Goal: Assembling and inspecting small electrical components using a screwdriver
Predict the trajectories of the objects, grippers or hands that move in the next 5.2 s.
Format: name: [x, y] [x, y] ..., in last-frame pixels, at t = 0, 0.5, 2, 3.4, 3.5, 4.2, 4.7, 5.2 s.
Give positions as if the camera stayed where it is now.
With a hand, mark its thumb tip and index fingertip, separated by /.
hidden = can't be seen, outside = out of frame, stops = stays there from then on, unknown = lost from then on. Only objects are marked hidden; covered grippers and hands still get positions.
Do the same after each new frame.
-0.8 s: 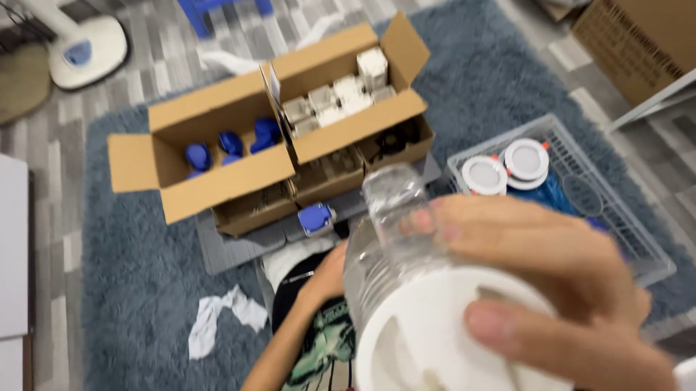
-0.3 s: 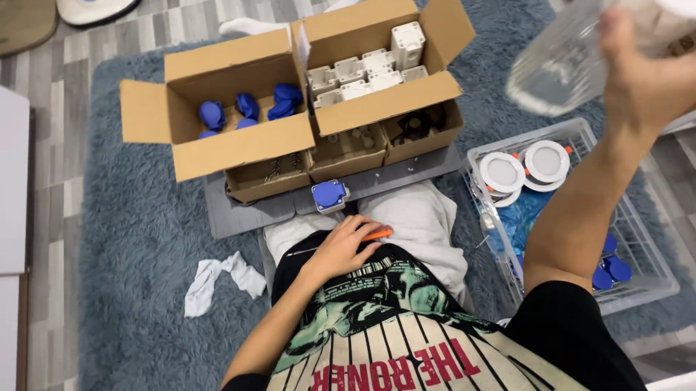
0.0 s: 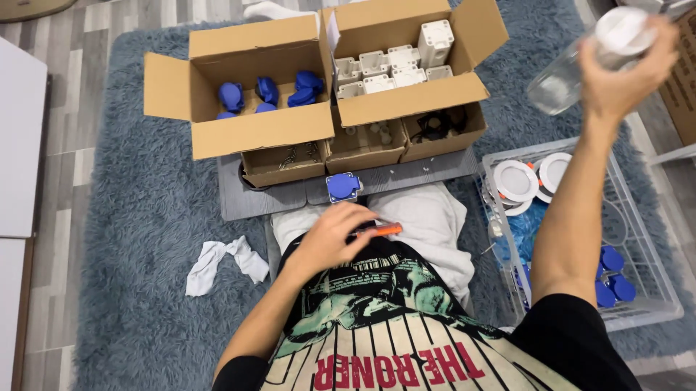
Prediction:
clear water jug with white lid: [587, 63] [499, 111] [490, 114] stops
white socket box with blue cap: [344, 188] [344, 187] [363, 205] [360, 197] [361, 203] [361, 208] stops
left hand: [373, 231]/[376, 215] [358, 205]/[336, 174] [368, 214]/[361, 198] [366, 219]/[353, 186] [362, 217]/[353, 186] [371, 233]/[358, 194] [358, 218]/[355, 185] [367, 230]/[358, 194]
right hand: [588, 34]/[640, 13] [487, 112]/[513, 89] [357, 223]/[365, 178] [374, 217]/[373, 176] [373, 221]/[371, 181] [379, 215]/[369, 186] [377, 231]/[377, 187] [375, 240]/[373, 184]

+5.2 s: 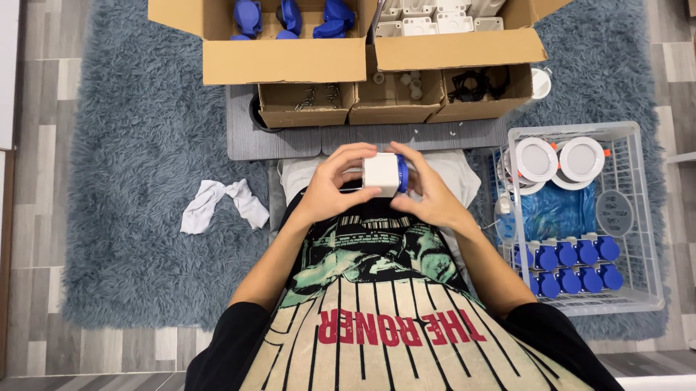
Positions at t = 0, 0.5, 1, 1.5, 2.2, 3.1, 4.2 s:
white socket box with blue cap: [385, 174] [386, 176] [383, 171] [383, 179] [386, 177] [389, 177] [425, 180]
left hand: [380, 194]/[376, 153] [373, 185]/[375, 149] [379, 197]/[374, 149] [372, 185]/[374, 153] [382, 205]/[380, 157] [380, 206]/[380, 164] [389, 209]/[389, 177]
right hand: [387, 205]/[393, 144] [385, 197]/[392, 152] [384, 194]/[395, 141] [383, 202]/[390, 155] [388, 191]/[391, 150] [394, 198]/[394, 147] [422, 194]/[428, 158]

